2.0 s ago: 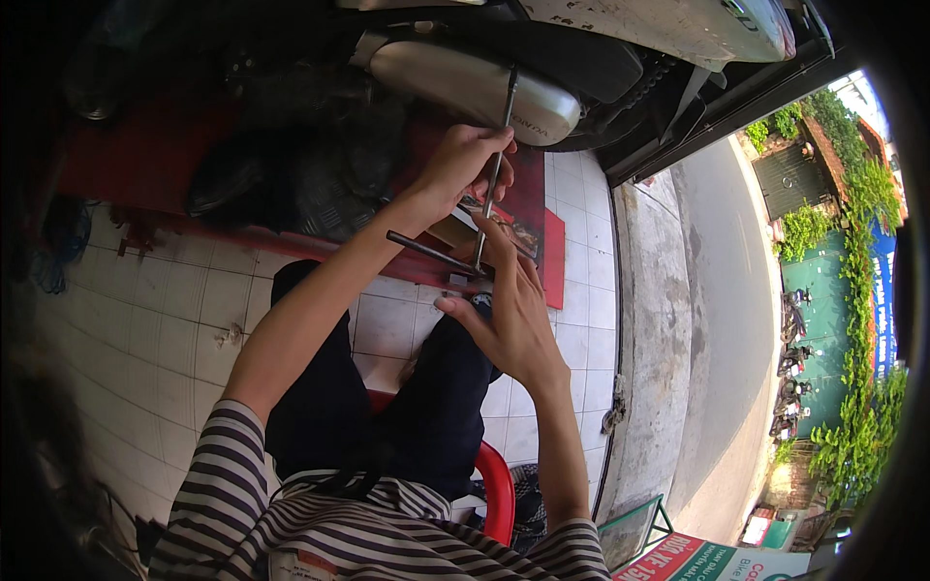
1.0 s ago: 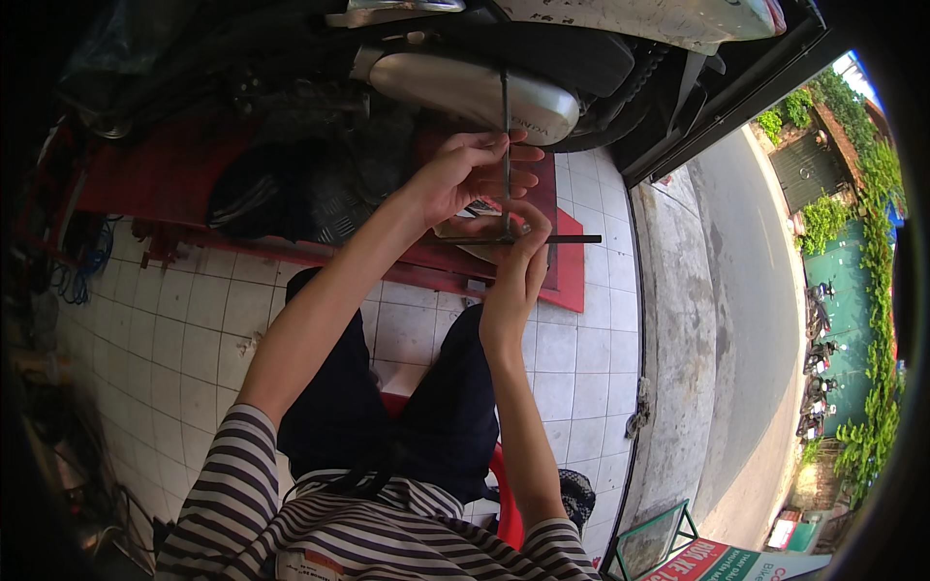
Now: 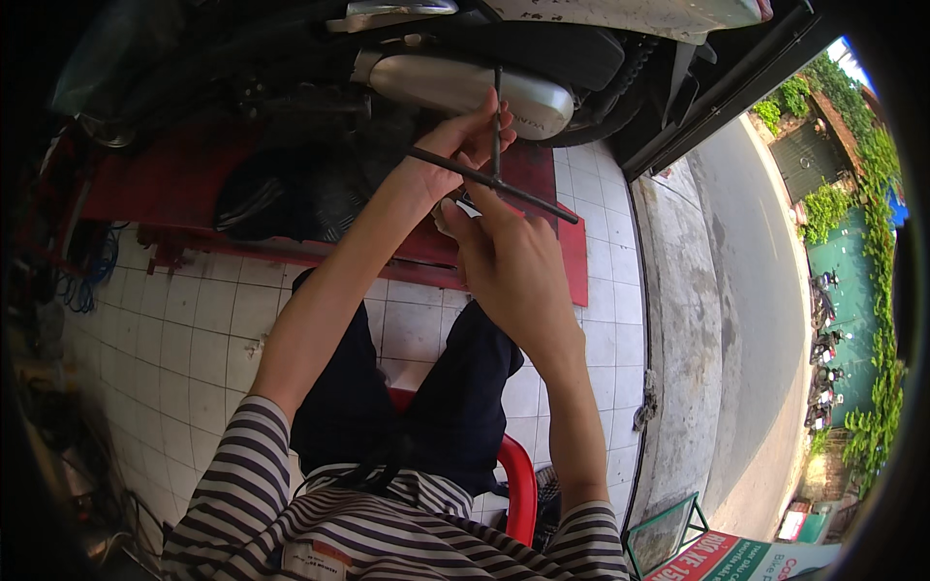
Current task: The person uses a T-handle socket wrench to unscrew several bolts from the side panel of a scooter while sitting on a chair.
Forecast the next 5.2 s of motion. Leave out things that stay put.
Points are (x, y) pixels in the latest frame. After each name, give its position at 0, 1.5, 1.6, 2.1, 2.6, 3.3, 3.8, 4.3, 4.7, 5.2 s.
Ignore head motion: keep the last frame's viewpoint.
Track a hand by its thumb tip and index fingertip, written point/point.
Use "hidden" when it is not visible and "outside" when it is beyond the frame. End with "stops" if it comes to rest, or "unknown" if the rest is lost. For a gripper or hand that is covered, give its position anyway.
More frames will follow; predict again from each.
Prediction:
metal T-handle socket wrench: (497, 142) (501, 157) (496, 155) (502, 164) (523, 152) (517, 141) (505, 143) (515, 146) (521, 136) (516, 149)
left hand: (493, 94)/(502, 115) (492, 120)/(505, 133) (487, 122)/(500, 133) (495, 124)/(514, 138) (505, 120)/(518, 129) (496, 101)/(514, 110) (492, 95)/(509, 101) (497, 98)/(513, 102) (498, 94)/(512, 98) (498, 103)/(508, 105)
right hand: (456, 213)/(461, 191) (543, 188)/(543, 157) (555, 187)/(560, 157) (577, 218)/(581, 218) (486, 242)/(490, 237) (477, 236)/(501, 205) (586, 141)/(583, 124) (515, 254)/(531, 215) (486, 186)/(483, 165) (598, 203)/(597, 171)

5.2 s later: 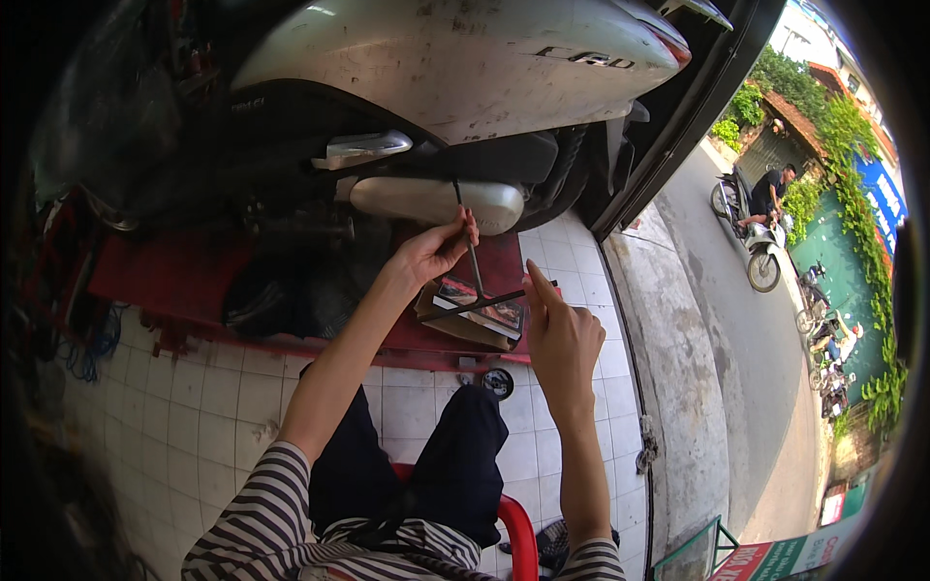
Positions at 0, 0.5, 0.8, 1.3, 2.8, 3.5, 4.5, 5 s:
metal T-handle socket wrench: (472, 254) (471, 255) (453, 247) (474, 263) (456, 256) (454, 259) (464, 258) (468, 248)
right hand: (538, 292)/(535, 266) (463, 340)/(467, 312) (438, 300)/(437, 283) (523, 306)/(525, 279) (479, 314)/(481, 274) (477, 307)/(488, 278) (479, 327)/(495, 299) (454, 299)/(450, 277)

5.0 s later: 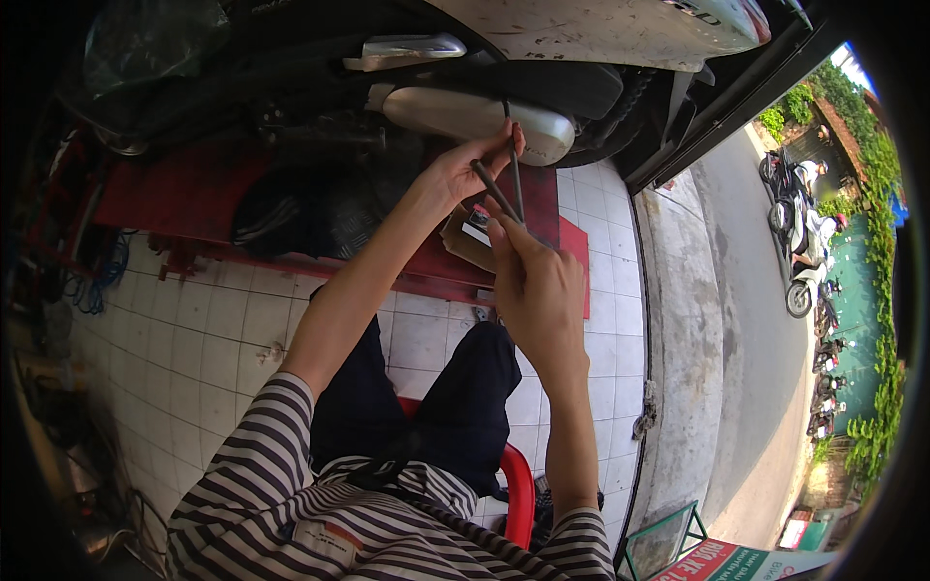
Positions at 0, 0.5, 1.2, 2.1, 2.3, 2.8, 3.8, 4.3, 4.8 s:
metal T-handle socket wrench: (516, 174) (502, 192) (517, 179) (502, 186) (508, 182) (497, 190) (497, 179) stops
left hand: (502, 123)/(512, 127) (498, 139)/(509, 142) (510, 139)/(519, 142) (497, 133)/(505, 139) (500, 146)/(516, 149) (494, 153)/(506, 157) (492, 137)/(513, 147) (496, 149)/(510, 152) (499, 149)/(511, 153)
right hand: (499, 230)/(497, 204) (501, 269)/(520, 249) (528, 225)/(468, 229) (525, 256)/(527, 244) (508, 258)/(508, 250) (511, 266)/(533, 249) (508, 234)/(482, 213) (502, 246)/(540, 210) (522, 202)/(506, 223)

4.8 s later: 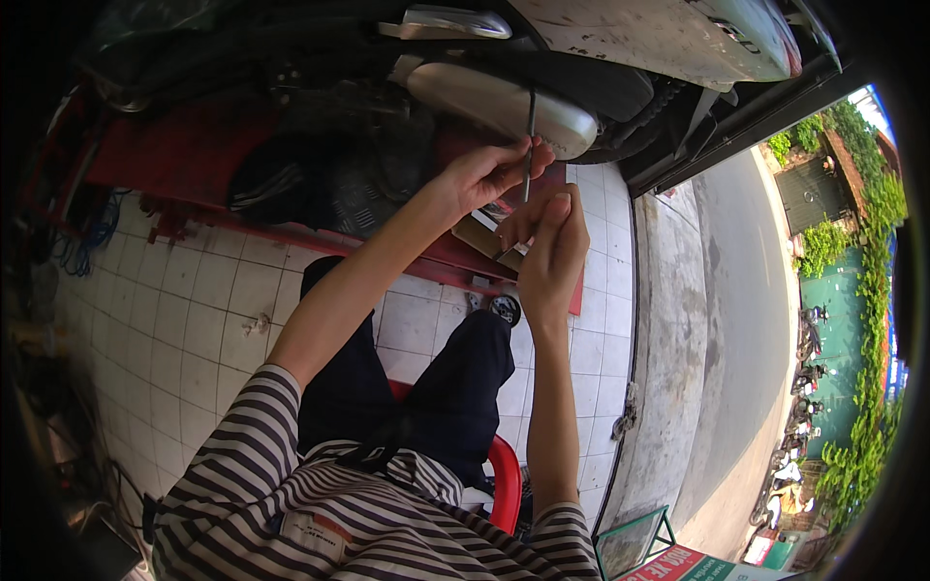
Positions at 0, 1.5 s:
metal T-handle socket wrench: (527, 171) (438, 302)
left hand: (525, 138)/(536, 144) (466, 335)/(477, 322)
right hand: (555, 196)/(534, 215) (547, 361)/(517, 359)

